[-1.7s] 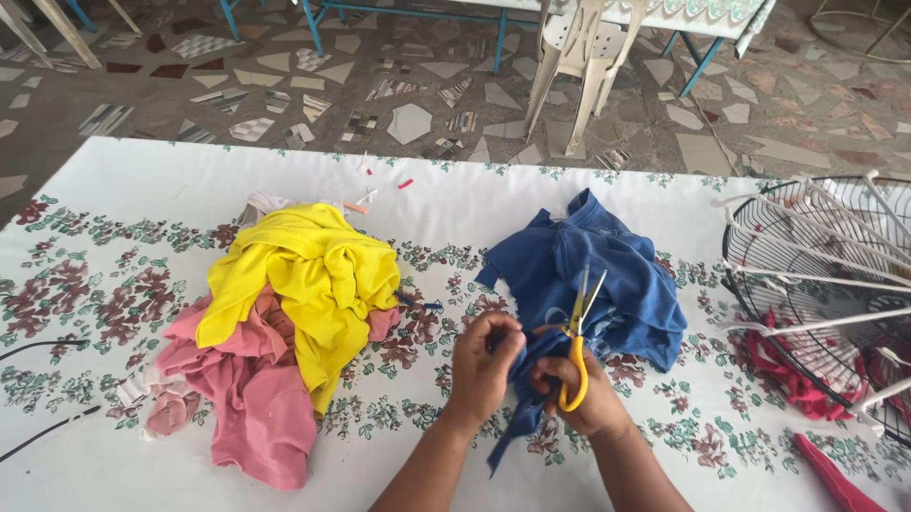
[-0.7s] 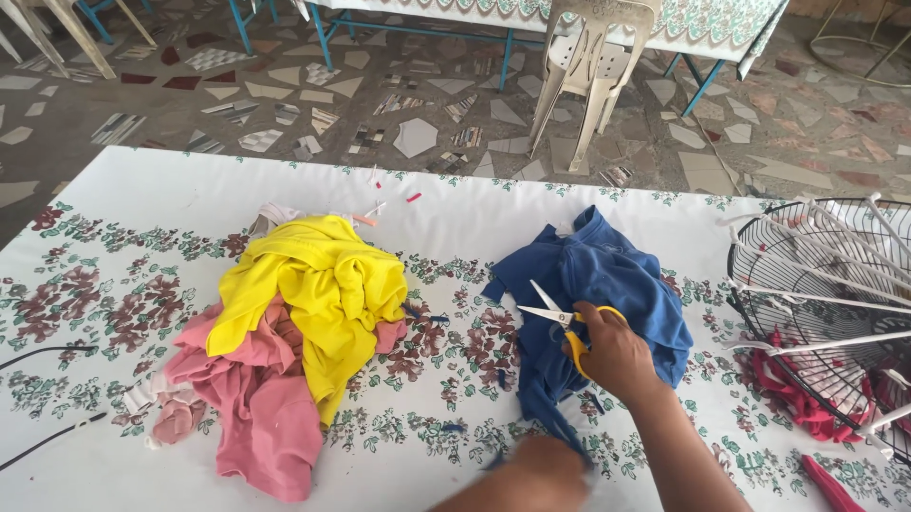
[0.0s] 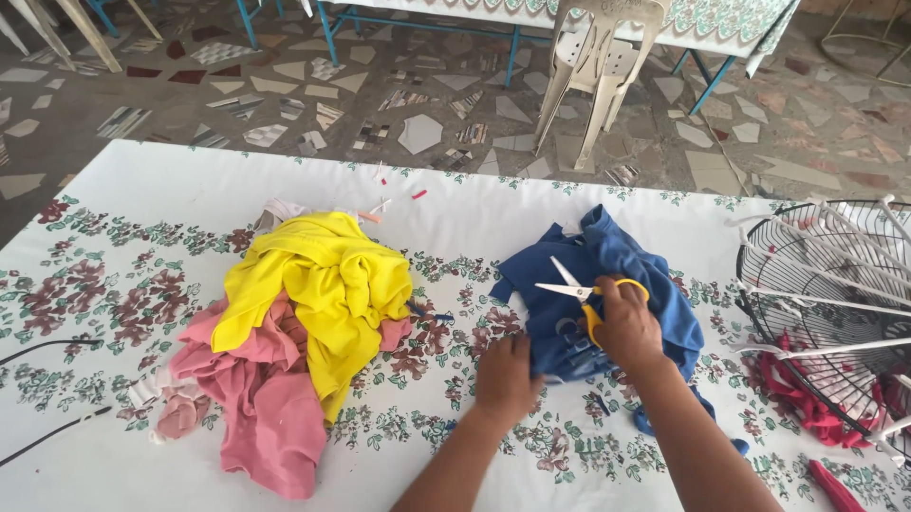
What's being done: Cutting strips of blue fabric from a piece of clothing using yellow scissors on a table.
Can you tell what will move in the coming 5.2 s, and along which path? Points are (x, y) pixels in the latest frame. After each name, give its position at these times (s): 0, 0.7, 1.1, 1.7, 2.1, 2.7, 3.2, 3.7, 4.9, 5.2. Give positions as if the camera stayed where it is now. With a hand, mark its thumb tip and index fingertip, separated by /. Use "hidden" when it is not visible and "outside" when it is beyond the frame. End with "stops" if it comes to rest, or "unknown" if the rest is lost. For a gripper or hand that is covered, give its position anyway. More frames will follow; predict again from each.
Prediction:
yellow-handled scissors: (589, 294) (579, 359) (653, 335) (683, 313) (626, 319) (533, 424) (528, 431) (523, 417) (528, 413) (530, 422)
blue printed shirt: (605, 292) (589, 295) (575, 298) (581, 296) (579, 295) (581, 304) stops
left hand: (539, 374)/(525, 341) (471, 366)/(463, 352) (440, 311)/(447, 320) (503, 328)/(501, 313) (496, 330)/(502, 322) (494, 338)/(505, 314) (489, 367)/(472, 305) (491, 379)/(477, 297) (504, 360)/(506, 364) (503, 368)/(503, 368)
right hand: (594, 328)/(601, 284) (573, 377)/(575, 352) (620, 335)/(632, 326) (633, 318)/(658, 304) (603, 340)/(633, 304) (527, 420)/(515, 451) (518, 427)/(511, 459) (507, 421)/(508, 447) (505, 430)/(515, 444) (514, 435)/(518, 452)

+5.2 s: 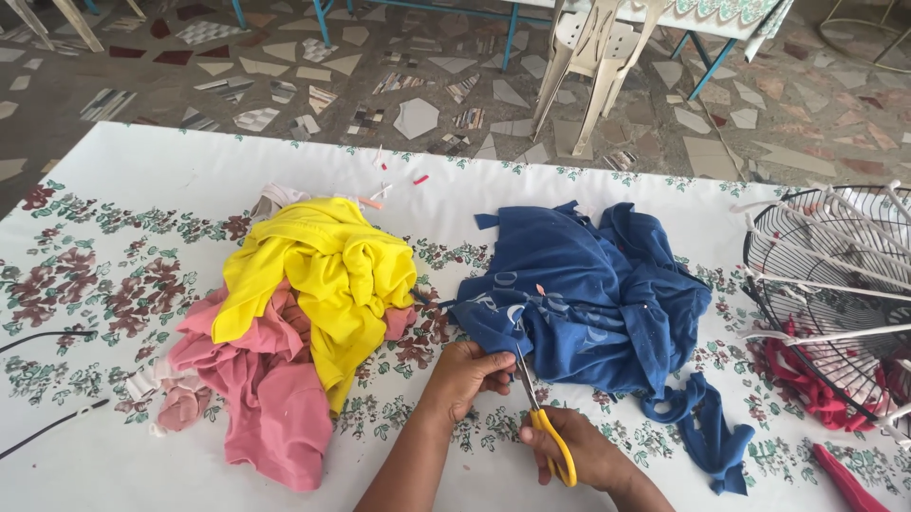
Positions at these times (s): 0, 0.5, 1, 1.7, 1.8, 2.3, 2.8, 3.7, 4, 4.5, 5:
yellow-handled scissors: (538, 414) (532, 405) (533, 408) (529, 412) (530, 412) (532, 410) (531, 413) (531, 412) (532, 410) (530, 410) (559, 427)
left hand: (509, 360)/(509, 360) (508, 362)/(509, 362) (509, 364)/(509, 365) (485, 344)/(479, 347) (481, 343)/(480, 342) (503, 374)/(498, 345) (499, 364)/(495, 343) (506, 377)/(502, 343) (508, 376)/(504, 347) (505, 370)/(506, 357) (486, 356)/(485, 340)
right hand: (522, 428)/(526, 444) (509, 422)/(522, 435) (513, 419)/(532, 444) (511, 420)/(531, 450) (512, 420)/(527, 450) (517, 418)/(530, 450) (515, 424)/(522, 446) (509, 427)/(520, 443) (508, 429)/(523, 441) (510, 423)/(530, 445) (555, 451)/(565, 465)

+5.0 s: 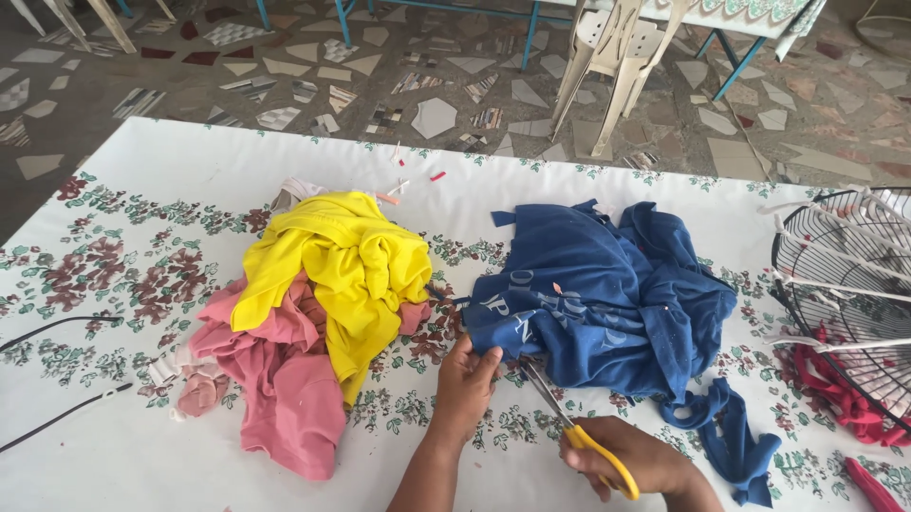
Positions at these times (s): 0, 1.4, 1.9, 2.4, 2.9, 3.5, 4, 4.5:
yellow-handled scissors: (574, 430) (551, 412) (546, 417) stops
left hand: (499, 355)/(498, 339) (516, 385)/(518, 335) (506, 365)/(504, 329) (502, 352)/(520, 347) (491, 348)/(513, 347) (493, 349)/(516, 346) (498, 355)/(510, 350) (518, 390)/(529, 366)
right hand: (569, 454)/(579, 470) (532, 437)/(540, 445) (524, 440)/(540, 451) (527, 440)/(532, 437) (528, 441)/(528, 434) (523, 442)/(534, 444) (523, 444)/(539, 455) (524, 439)/(534, 447)

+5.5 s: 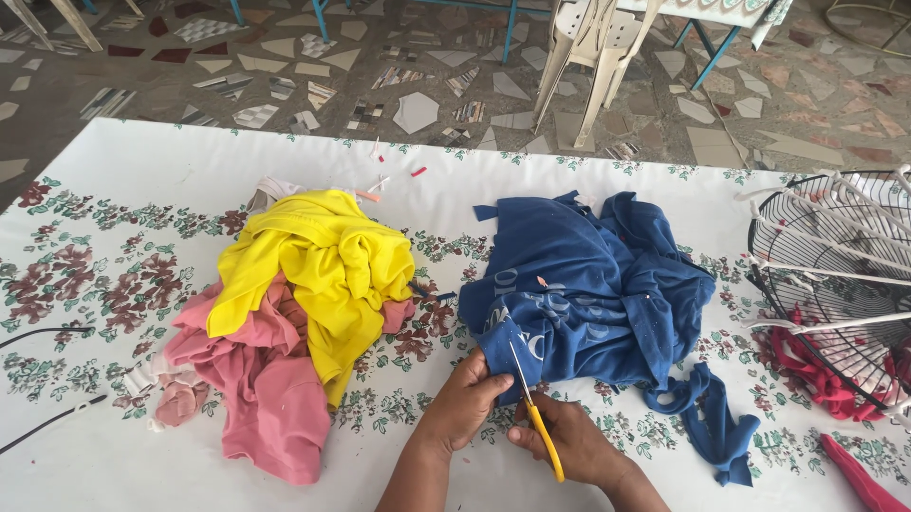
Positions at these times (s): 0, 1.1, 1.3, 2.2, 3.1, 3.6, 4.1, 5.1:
left hand: (506, 383)/(522, 346) (506, 380)/(513, 338) (495, 375)/(500, 331) (511, 391)/(523, 355) (496, 371)/(502, 329) (505, 387)/(514, 340) (498, 390)/(508, 327) (509, 377)/(512, 347)
right hand: (509, 431)/(520, 427) (514, 430)/(524, 441) (517, 434)/(532, 452) (519, 425)/(531, 439) (524, 420)/(531, 442) (520, 429)/(528, 440) stops

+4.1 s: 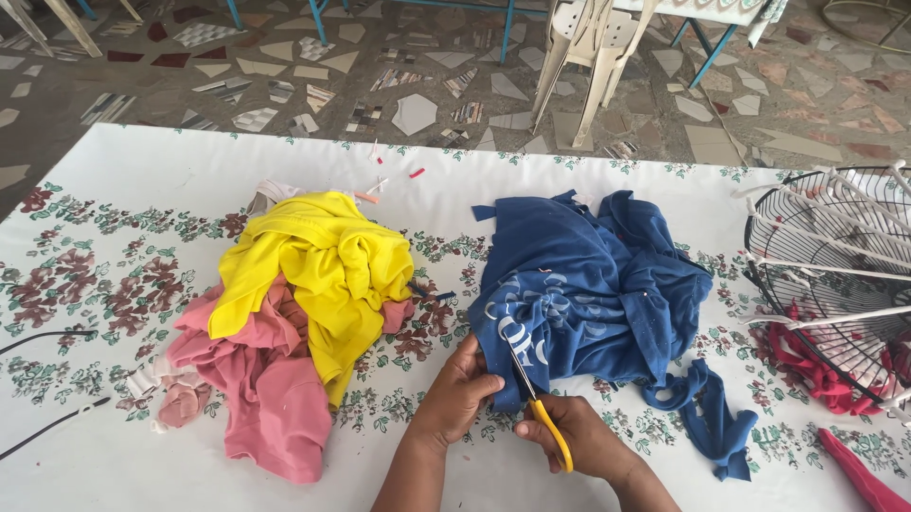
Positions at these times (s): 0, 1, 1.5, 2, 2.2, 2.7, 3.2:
left hand: (496, 388)/(506, 326) (508, 375)/(510, 345) (509, 364)/(510, 337) (511, 378)/(509, 334) (512, 370)/(512, 344) (516, 387)/(517, 348) (508, 361)/(510, 344)

